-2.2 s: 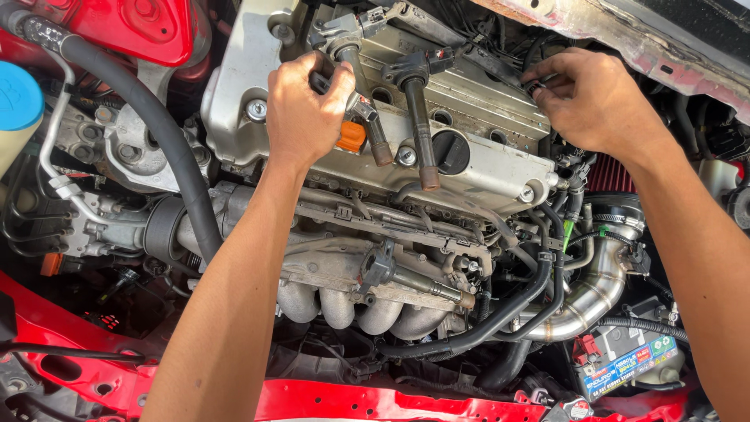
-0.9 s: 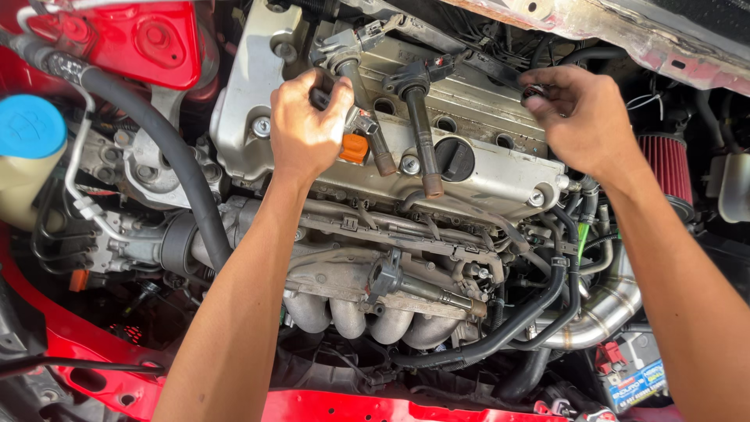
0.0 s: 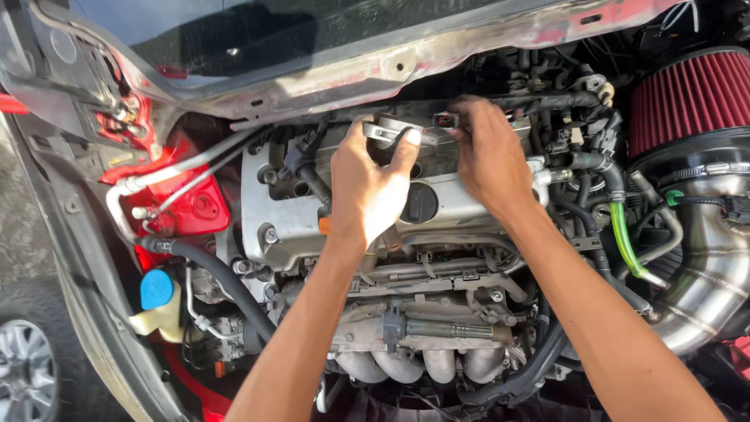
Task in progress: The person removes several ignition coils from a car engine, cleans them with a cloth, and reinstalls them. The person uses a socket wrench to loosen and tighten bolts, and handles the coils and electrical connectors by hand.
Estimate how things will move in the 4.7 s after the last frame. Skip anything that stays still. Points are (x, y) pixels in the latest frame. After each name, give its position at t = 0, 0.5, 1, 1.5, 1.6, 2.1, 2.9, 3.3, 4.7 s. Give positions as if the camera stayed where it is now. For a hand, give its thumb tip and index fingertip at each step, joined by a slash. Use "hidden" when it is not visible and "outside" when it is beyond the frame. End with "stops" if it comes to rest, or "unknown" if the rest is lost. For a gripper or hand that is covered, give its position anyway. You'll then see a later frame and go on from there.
black ignition coil: (390, 135) (406, 125) (409, 125) (401, 128) (402, 126) (405, 126) (405, 182) (399, 184) (366, 333)
black wiring harness with connectors: (516, 104) (502, 107) (505, 107) (495, 107) stops
left hand: (415, 136)/(392, 131) (435, 115)/(400, 101) (437, 118)/(406, 103) (435, 117)/(413, 122) (434, 117)/(415, 125) (436, 122)/(417, 121) (412, 110)/(431, 119) (405, 115)/(425, 122) (347, 258)/(367, 248)
right hand: (456, 128)/(456, 107) (445, 132)/(449, 110) (443, 137)/(449, 115) (446, 154)/(444, 124) (447, 159)/(444, 125) (446, 169)/(445, 132) (440, 146)/(451, 115) (439, 143)/(451, 113) (455, 154)/(459, 122)

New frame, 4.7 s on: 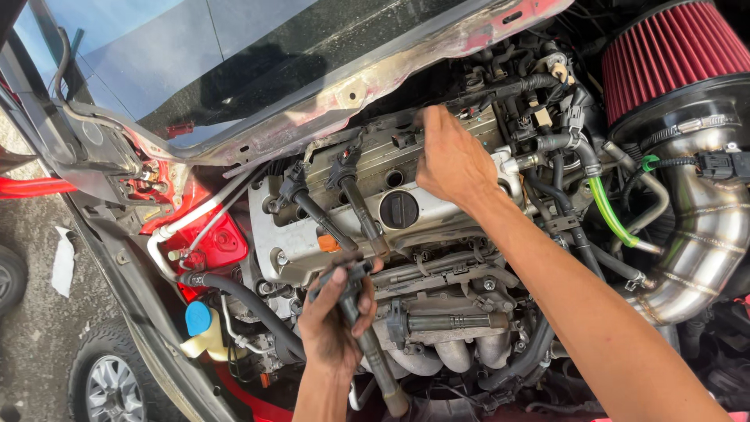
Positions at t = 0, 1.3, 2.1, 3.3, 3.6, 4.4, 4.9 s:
black ignition coil: (364, 334) outside outside outside outside hidden hidden
black ignition coil: (443, 321) (429, 320) outside outside outside hidden hidden
black wiring harness with connectors: (463, 101) hidden hidden hidden hidden hidden (428, 84)
left hand: (337, 270)/(357, 258) outside outside outside outside outside (374, 327)/(362, 315)
right hand: (434, 155)/(431, 124) (445, 323)/(436, 301) outside outside outside outside (415, 277)/(424, 258)

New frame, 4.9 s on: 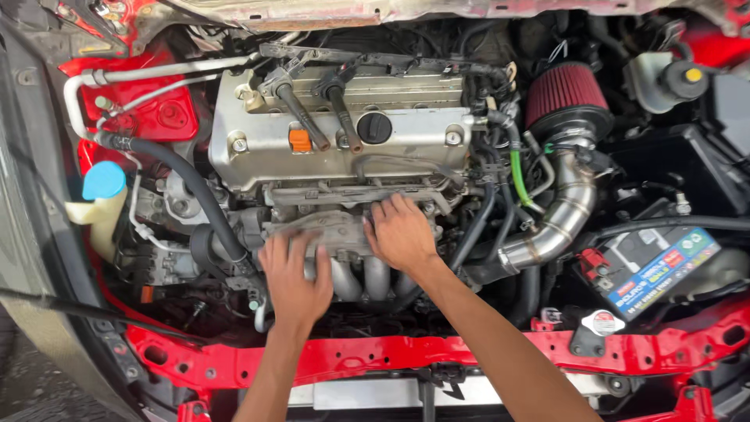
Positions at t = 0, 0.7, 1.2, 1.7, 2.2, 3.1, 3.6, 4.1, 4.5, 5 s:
black ignition coil: (298, 110) (298, 110) (280, 79) (290, 85) (298, 100) (262, 66) (283, 89) stops
black ignition coil: (341, 111) (352, 141) (335, 139) (333, 121) (330, 112) (303, 75) (312, 92) stops
left hand: (322, 248)/(315, 233) (350, 108)/(343, 84) (349, 87)/(342, 66) (331, 125)/(300, 94) (354, 161)/(347, 131) (298, 101)/(306, 77) (307, 140)/(277, 94) (414, 172)/(391, 126) (412, 174)/(384, 130) (406, 173)/(381, 130)
right hand: (364, 225)/(375, 213) (369, 253)/(371, 230) (368, 254)/(370, 234) (366, 254)/(368, 233) (364, 252)/(366, 228) (366, 251)/(368, 227) (366, 249)/(367, 225) stops

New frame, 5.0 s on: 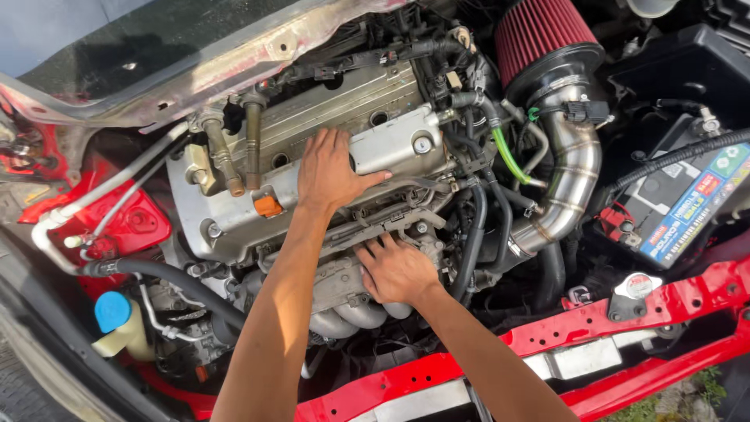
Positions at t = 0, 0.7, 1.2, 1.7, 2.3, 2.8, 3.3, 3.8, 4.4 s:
left hand: (384, 179)/(343, 139) (321, 172)/(340, 160) (406, 171)/(379, 123) (419, 150)/(385, 113) (401, 160)/(373, 118) (380, 163)/(360, 118) (362, 158)/(335, 119) (352, 154)/(322, 120) (360, 152)/(326, 117)
right hand: (365, 270)/(361, 244) (366, 269)/(362, 243) (365, 269)/(361, 245) (350, 282)/(349, 258) (328, 293)/(334, 267) (324, 280)/(326, 269) (324, 278)/(324, 264) (324, 274)/(325, 261) (333, 267)/(331, 247)

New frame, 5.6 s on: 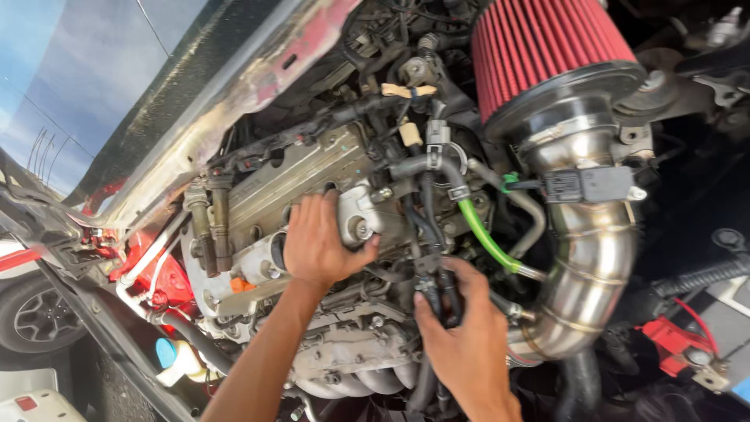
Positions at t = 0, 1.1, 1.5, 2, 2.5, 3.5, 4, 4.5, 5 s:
black wiring harness with connectors: (307, 130) (307, 130) (307, 130) (346, 138) (346, 139) (371, 134) (387, 112) hidden hidden
left hand: (376, 235)/(334, 192) (401, 243)/(355, 197) (397, 244)/(349, 202) (393, 249)/(348, 207) (390, 254)/(345, 212) (408, 251)/(365, 211) (413, 249)/(365, 202) (411, 242)/(359, 194) (417, 238)/(362, 190)
right hand: (421, 299)/(452, 263) (411, 213)/(382, 166) (446, 189)/(425, 156) (461, 105)/(447, 96) (471, 112)/(441, 98) (494, 112)/(501, 85) (507, 92)/(500, 69) (498, 104)/(503, 74) (484, 105)/(497, 67)

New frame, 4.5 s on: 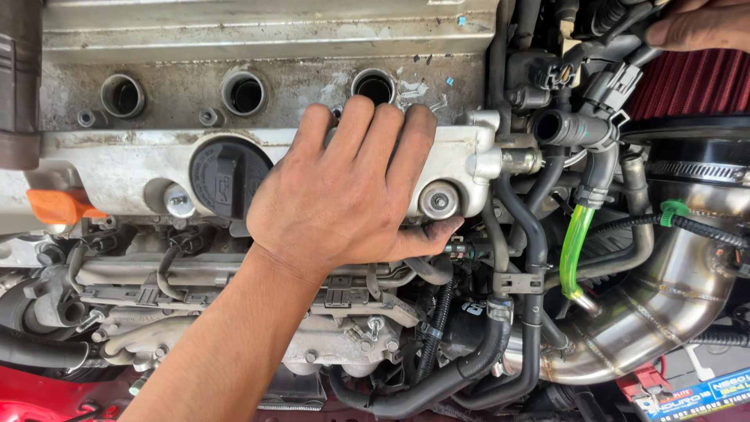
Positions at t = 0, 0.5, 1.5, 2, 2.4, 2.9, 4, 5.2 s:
left hand: (459, 220)/(410, 110) (460, 213)/(407, 102) (447, 220)/(397, 108) (436, 212)/(387, 108) (439, 214)/(391, 109) (438, 207)/(393, 110) (436, 209)/(390, 109) outside
right hand: (603, 64)/(629, 24) (596, 56)/(651, 12) (600, 43)/outside (585, 42)/outside (606, 49)/outside outside (525, 158)/(532, 114) outside

